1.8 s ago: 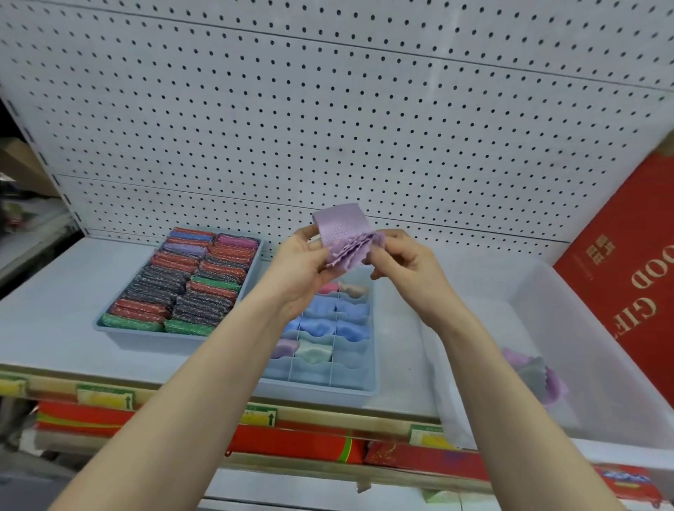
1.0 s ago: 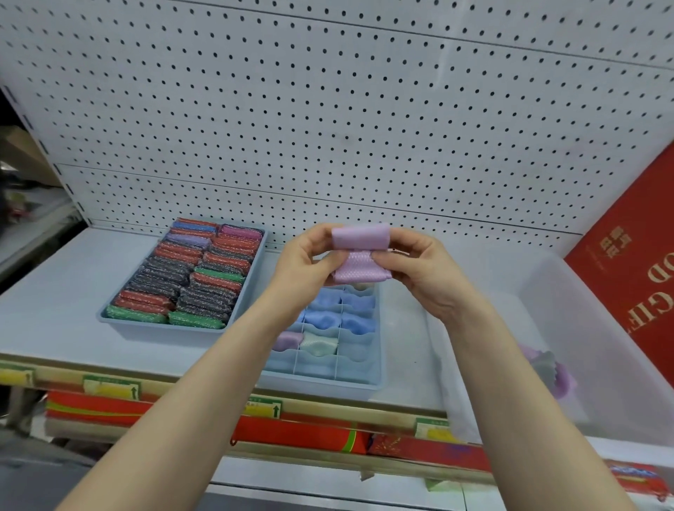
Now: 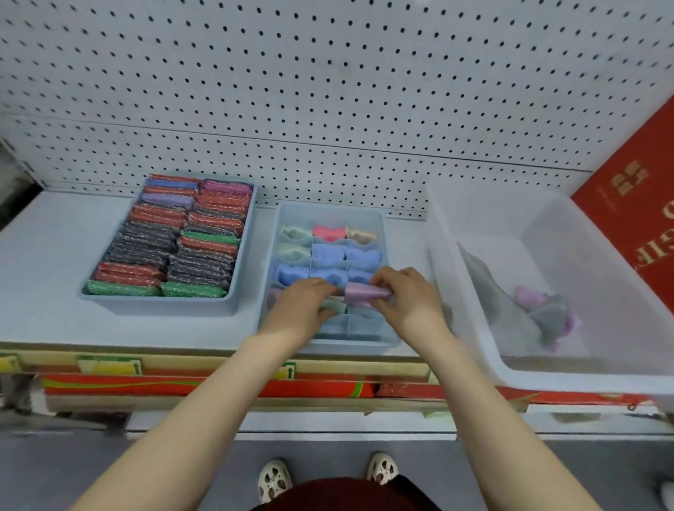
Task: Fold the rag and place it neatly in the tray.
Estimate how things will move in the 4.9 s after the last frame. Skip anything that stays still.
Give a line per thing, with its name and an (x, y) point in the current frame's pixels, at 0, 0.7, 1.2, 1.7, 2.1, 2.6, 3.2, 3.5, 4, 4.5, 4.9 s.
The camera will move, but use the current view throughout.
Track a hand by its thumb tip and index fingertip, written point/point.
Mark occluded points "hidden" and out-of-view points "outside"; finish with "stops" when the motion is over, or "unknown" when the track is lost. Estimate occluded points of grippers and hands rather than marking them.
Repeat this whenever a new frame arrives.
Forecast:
mauve rag: (365, 293) (355, 303) (366, 306) stops
grey rag: (511, 314) (511, 314) (511, 314) (559, 225) (472, 253) (462, 218) (349, 149) (260, 84) (300, 110) (317, 151) (343, 147)
left hand: (336, 309)/(342, 288) (332, 309)/(340, 292) (350, 282)/(355, 278) (445, 205)/(436, 219) (417, 187)/(419, 190) (391, 160)/(394, 160) (247, 103)/(252, 99) (209, 74)/(209, 78) (315, 78)/(312, 91) (312, 79)/(327, 83) (314, 116)/(322, 111)
right hand: (373, 297)/(372, 286) (368, 305)/(369, 307) (481, 259)/(486, 256) (545, 167)/(554, 174) (471, 195)/(467, 206) (427, 171)/(435, 165) (424, 92)/(440, 48) (431, 88)/(440, 77) (342, 82)/(351, 85) (342, 115)/(351, 110) (383, 96)/(387, 84)

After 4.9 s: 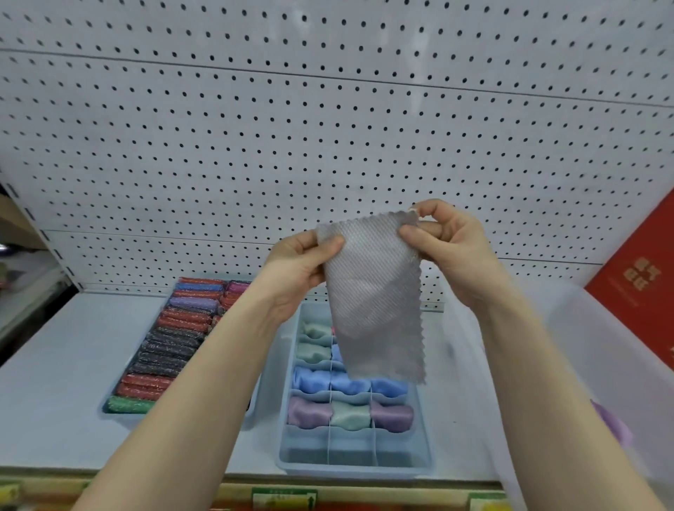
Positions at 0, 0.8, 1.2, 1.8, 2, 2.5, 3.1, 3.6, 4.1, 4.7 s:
grey rag: (376, 297) (360, 272) (351, 267) (368, 328) (370, 299) (352, 285) (350, 297) (348, 341) (341, 357) (335, 366)
left hand: (340, 243)/(345, 237) (371, 222)/(378, 223) (338, 207)/(357, 198) (350, 300)/(349, 289) (350, 274)/(353, 263) (313, 259)/(338, 242) (331, 277)/(343, 275) (326, 319)/(339, 314) (334, 349)/(334, 333) (311, 356)/(323, 347)
right hand: (402, 231)/(405, 222) (376, 208)/(370, 219) (385, 257)/(373, 245) (369, 292)/(366, 285) (381, 275)/(372, 263) (362, 280)/(368, 247) (359, 278)/(358, 286) (361, 319)/(356, 314) (365, 342)/(349, 326) (353, 369)/(337, 348)

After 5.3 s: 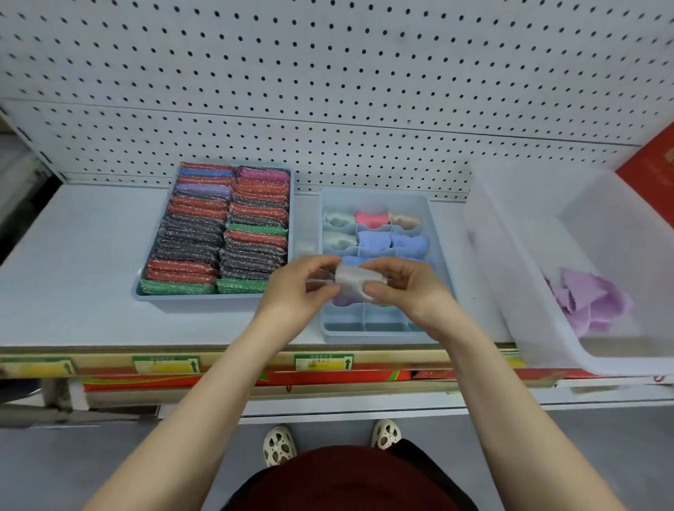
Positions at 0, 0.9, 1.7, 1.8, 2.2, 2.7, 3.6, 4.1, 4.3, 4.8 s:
grey rag: (358, 282) (336, 319) (361, 321) stops
pink rag: (558, 297) (558, 297) (558, 297) (558, 297) (617, 231) outside outside (633, 99) (610, 104) (605, 128)
left hand: (337, 287)/(342, 259) (321, 302)/(328, 281) (534, 232)/(537, 208) (547, 224)/(549, 199) (535, 224)/(526, 204) (567, 145)/(563, 153) (542, 36)/(518, 27) (563, 37)/(574, 41) (507, 82)/(553, 40) (512, 137)/(513, 104)
right hand: (366, 288)/(361, 271) (338, 316)/(342, 314) (560, 274)/(561, 282) (561, 253)/(566, 262) (578, 201)/(573, 212) (622, 173)/(614, 178) (649, 37)/(664, 59) (566, 12)/(561, 44) (546, 59)/(558, 44) (592, 23)/(585, 44)

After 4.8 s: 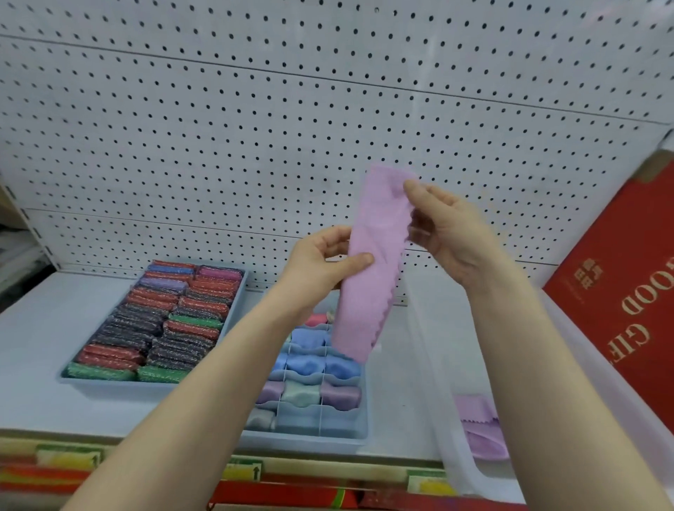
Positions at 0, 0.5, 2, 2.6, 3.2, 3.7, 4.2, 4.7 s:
pink rag: (374, 263) (380, 284) (346, 260) (333, 300) (294, 376) (291, 417) (288, 418) (297, 422)
left hand: (368, 260)/(369, 236) (354, 272)/(365, 262) (341, 279)/(342, 265) (306, 286)/(319, 284) (272, 381)/(276, 357) (267, 418)/(276, 400) (273, 413)/(278, 399) (338, 371)/(340, 366)
right hand: (403, 190)/(400, 202) (391, 274)/(385, 268) (362, 267)/(369, 267) (350, 309)/(350, 301) (299, 390)/(305, 376) (295, 422)/(294, 405) (303, 420)/(310, 413) (458, 353)/(453, 346)

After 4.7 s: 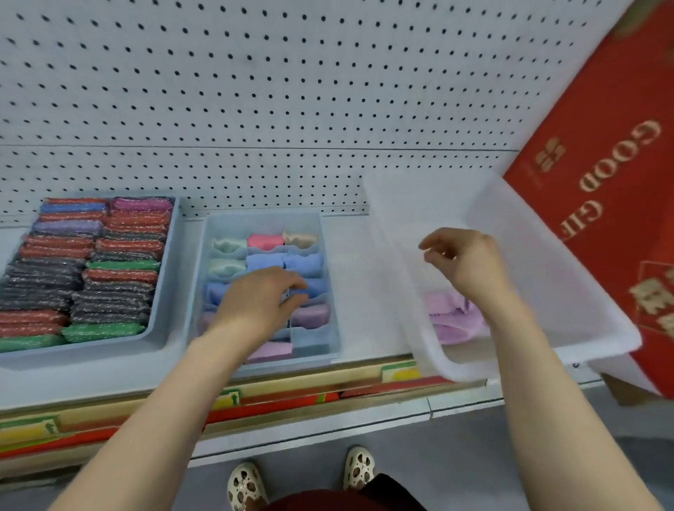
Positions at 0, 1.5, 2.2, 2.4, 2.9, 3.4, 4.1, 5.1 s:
pink rag: (455, 316) (323, 166) (327, 204) (296, 206) (258, 190) (255, 165) (265, 230) (258, 168)
left hand: (304, 292)/(305, 287) (278, 166)/(273, 162) (306, 173)/(298, 129) (267, 121)/(265, 130) (253, 104)/(253, 119) (132, 116)/(141, 113) (266, 151)/(275, 144) (215, 105)/(232, 95)
right hand: (427, 254)/(421, 248) (380, 44)/(371, 69) (292, 101)/(289, 115) (326, 177)/(323, 158) (280, 197)/(290, 195) (341, 109)/(339, 129) (275, 170)/(287, 145) (338, 122)/(340, 120)

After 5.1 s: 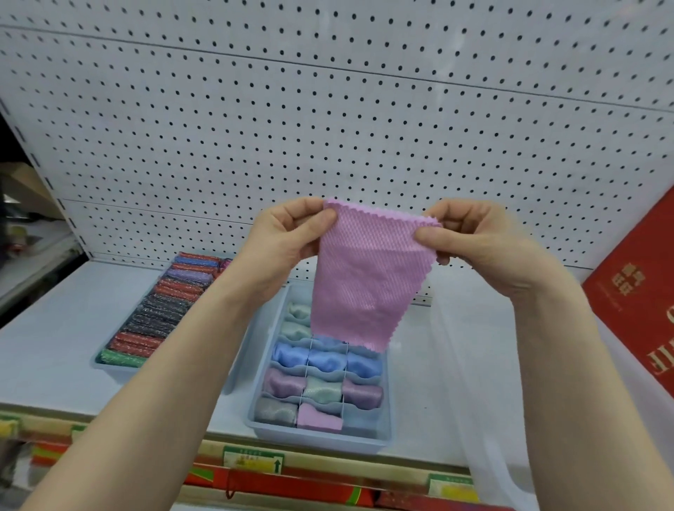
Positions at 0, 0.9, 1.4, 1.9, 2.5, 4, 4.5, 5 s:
pink rag: (369, 272) (360, 274) (358, 264) (373, 258) (374, 275) (347, 274) (347, 302) (338, 351)
left hand: (335, 219)/(346, 213) (366, 219)/(372, 204) (339, 189)/(352, 195) (353, 259)/(360, 248) (333, 290)/(366, 256) (336, 305)/(345, 271) (332, 309)/(338, 288) (326, 346)/(330, 330)
right hand: (420, 239)/(421, 237) (376, 204)/(367, 216) (367, 264)/(362, 258) (391, 257)/(373, 246) (388, 267)/(368, 253) (361, 284)/(363, 288) (357, 311)/(351, 293) (363, 351)/(352, 339)

